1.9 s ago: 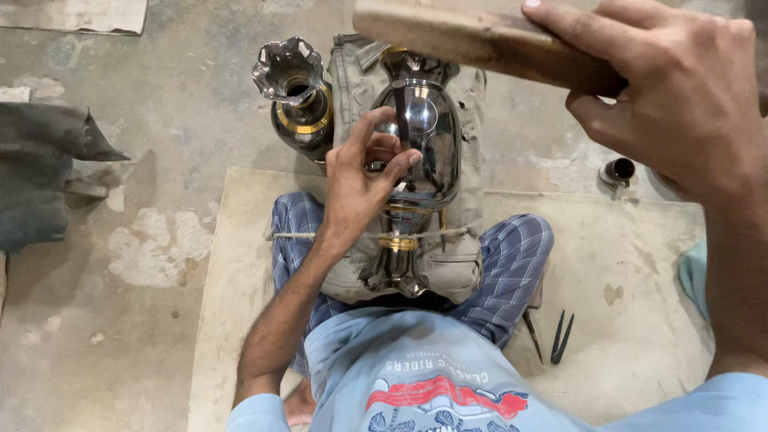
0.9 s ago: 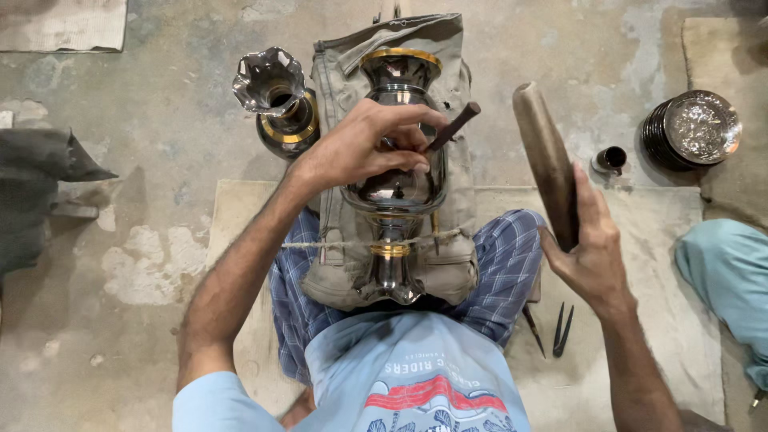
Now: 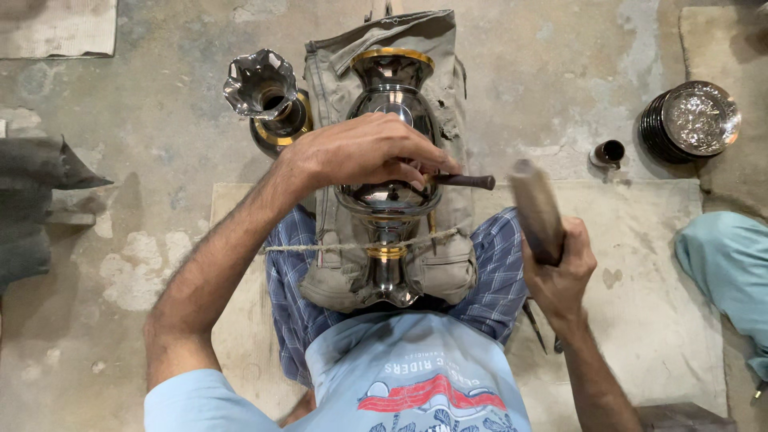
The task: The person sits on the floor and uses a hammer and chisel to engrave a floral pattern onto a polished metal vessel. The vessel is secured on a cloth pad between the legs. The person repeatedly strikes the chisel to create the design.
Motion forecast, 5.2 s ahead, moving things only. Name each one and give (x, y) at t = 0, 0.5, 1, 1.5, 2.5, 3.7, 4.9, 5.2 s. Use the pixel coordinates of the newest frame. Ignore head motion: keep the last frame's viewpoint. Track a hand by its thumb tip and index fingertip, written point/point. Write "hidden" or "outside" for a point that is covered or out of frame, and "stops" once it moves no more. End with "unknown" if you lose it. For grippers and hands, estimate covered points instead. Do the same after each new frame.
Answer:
long wooden mallet stick: (541, 224) (565, 214) (588, 178) (554, 138) (546, 70) hidden (563, 88) (597, 120)
dark metal chisel: (461, 181) (459, 181) (455, 158) (442, 138) (401, 121) (387, 122) (430, 123) (445, 132)
left hand: (424, 187)/(456, 167) (421, 185)/(454, 164) (422, 176)/(449, 146) (415, 170)/(433, 130) (406, 161)/(396, 116) (403, 154)/(385, 116) (414, 160)/(425, 116) (421, 169)/(438, 125)
right hand: (529, 234)/(549, 226) (526, 232)/(548, 212) (537, 209)/(561, 187) (583, 167)/(577, 117) (570, 91)/(531, 37) unknown

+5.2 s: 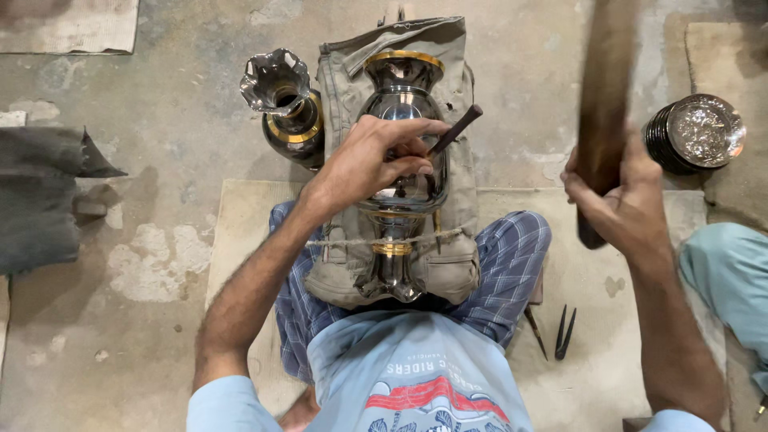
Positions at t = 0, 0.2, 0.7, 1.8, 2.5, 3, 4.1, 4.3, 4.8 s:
long wooden mallet stick: (602, 126) (605, 156) (604, 183) (579, 220) (536, 213) (557, 187) (558, 168) (579, 130) (572, 73)
dark metal chisel: (452, 133) (460, 145) (464, 154) (463, 175) (437, 140) (452, 158) (445, 153) (435, 141) (414, 132)
left hand: (427, 169)/(446, 126) (426, 173)/(455, 135) (430, 176)/(462, 143) (430, 188)/(464, 161) (416, 173)/(438, 130) (420, 179)/(455, 145) (417, 179)/(442, 138) (413, 171)/(432, 131) (407, 164)/(415, 122)
right hand: (571, 175)/(585, 125) (562, 191)/(590, 145) (553, 225)/(578, 185) (539, 243)/(562, 224) (524, 257)/(548, 205) (540, 229)/(573, 190) (563, 199)/(581, 155) (571, 189)/(575, 124) (580, 118)/(564, 48)

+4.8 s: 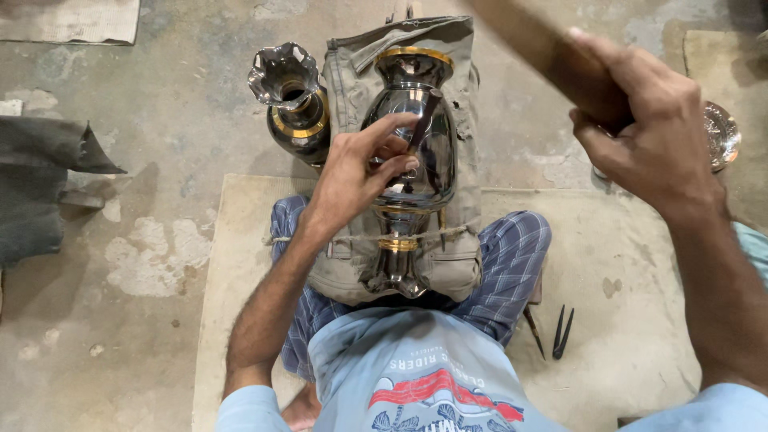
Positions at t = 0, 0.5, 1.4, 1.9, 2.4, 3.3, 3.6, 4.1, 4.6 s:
long wooden mallet stick: (578, 74) (559, 56) (508, 44) (551, 73) (554, 85) (562, 78) (560, 127) (545, 166) (539, 203)
dark metal chisel: (420, 130) (405, 124) (370, 140) (382, 137) (403, 127) (419, 131) (431, 134) (452, 152) (454, 182)
left hand: (413, 162)/(421, 120) (408, 162)/(402, 117) (396, 164)/(369, 138) (402, 165)/(379, 129) (410, 163)/(400, 117) (417, 169)/(415, 123) (416, 169)/(426, 126) (424, 182)/(448, 139) (415, 187)/(451, 161)
right hand: (585, 119)/(572, 49) (572, 93)/(542, 29) (524, 60)/(472, 12) (579, 80)/(518, 26) (566, 112)/(531, 47) (573, 119)/(560, 45) (577, 152)/(557, 89) (564, 193)/(572, 152) (547, 214)/(555, 190)

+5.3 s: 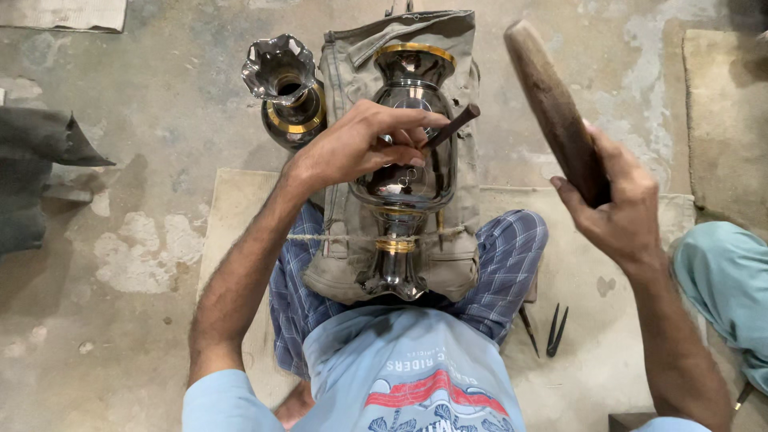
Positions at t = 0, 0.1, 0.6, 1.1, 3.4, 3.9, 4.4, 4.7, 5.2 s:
long wooden mallet stick: (569, 134) (598, 118) (581, 100) (581, 49) hidden (549, 27) (530, 139) (568, 136) (582, 193)
dark metal chisel: (446, 132) (449, 134) (443, 127) (419, 113) (370, 122) (402, 113) (444, 133) (455, 147) (454, 151)
left hand: (418, 160)/(447, 121) (418, 162)/(449, 124) (420, 157)/(442, 113) (414, 152)/(418, 105) (401, 149)/(371, 121) (413, 150)/(399, 107) (420, 165)/(447, 122) (423, 170)/(459, 136) (423, 172)/(455, 139)
right hand: (554, 184)/(589, 128) (573, 171)/(609, 121) (581, 145)/(590, 92) (584, 90)/(565, 15) unknown

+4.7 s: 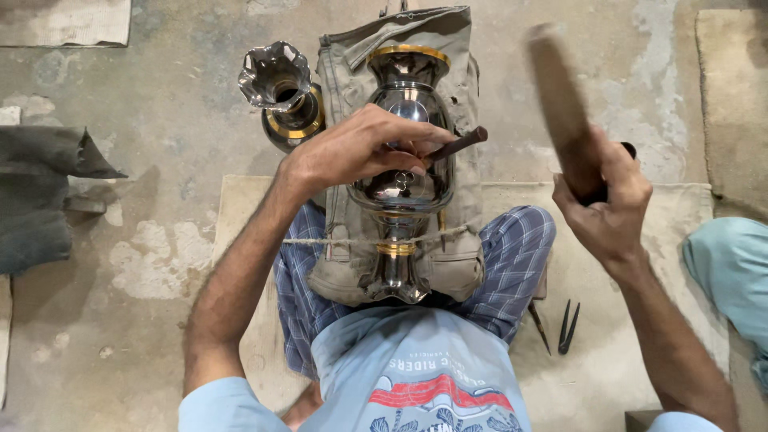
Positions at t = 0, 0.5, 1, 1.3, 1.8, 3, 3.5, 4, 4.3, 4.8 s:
long wooden mallet stick: (571, 130) (588, 188) (556, 198) (547, 109) (543, 37) (573, 73) (570, 93) (594, 104) (583, 133) (551, 172)
dark metal chisel: (454, 146) (452, 150) (392, 123) (390, 122) (388, 122) (414, 130) (421, 134) (432, 141) (439, 152) (440, 160)
left hand: (423, 170)/(457, 135) (422, 173)/(453, 139) (405, 159)/(386, 116) (404, 158)/(385, 116) (407, 156)/(385, 114) (413, 166)/(409, 119) (417, 169)/(418, 123) (417, 174)/(429, 129) (419, 183)/(435, 138) (421, 184)/(439, 141)
right hand: (558, 177)/(578, 134) (553, 197)/(583, 159) (478, 235)/(488, 221) (531, 169)/(547, 127) (559, 76)/(521, 11) (570, 116)/(555, 30) (581, 147)/(560, 70) (578, 164)/(582, 99) (574, 177)/(595, 113) (574, 193)/(584, 144)

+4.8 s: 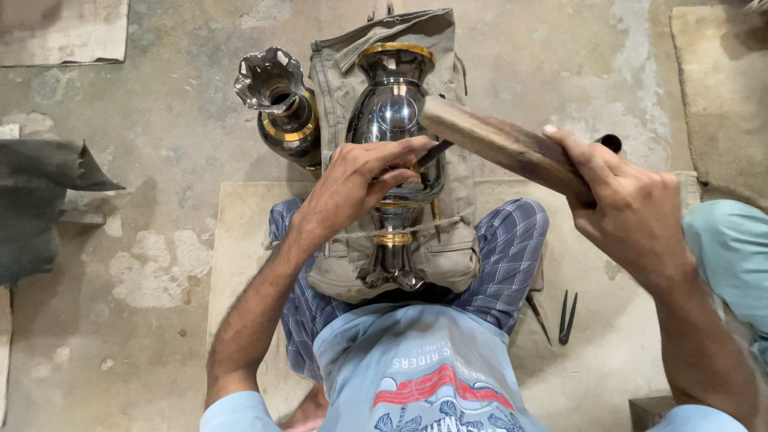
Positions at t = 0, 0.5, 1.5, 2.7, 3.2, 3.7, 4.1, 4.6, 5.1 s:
long wooden mallet stick: (540, 161) (529, 173) (530, 194) (520, 206) (528, 159) (447, 85) (474, 76) (442, 118) (422, 149)
dark metal chisel: (432, 154) (439, 159) (446, 175) (447, 198) (348, 161) (346, 175) (344, 180) hidden hidden
left hand: (416, 178)/(431, 135) (419, 185)/(440, 142) (416, 192)/(447, 160) (391, 194)/(441, 184) (376, 176)/(349, 151) (379, 182)/(349, 166) (378, 185)/(349, 176) (373, 191)/(339, 177) (371, 197)/(346, 181)
right hand: (564, 180)/(569, 131) (545, 198)/(562, 167) (543, 217)/(559, 195) (543, 218)/(548, 205) (552, 195)/(538, 140) (476, 106)/(411, 64) (392, 108)/(339, 86) (380, 152)/(318, 118) (375, 154)/(307, 133)

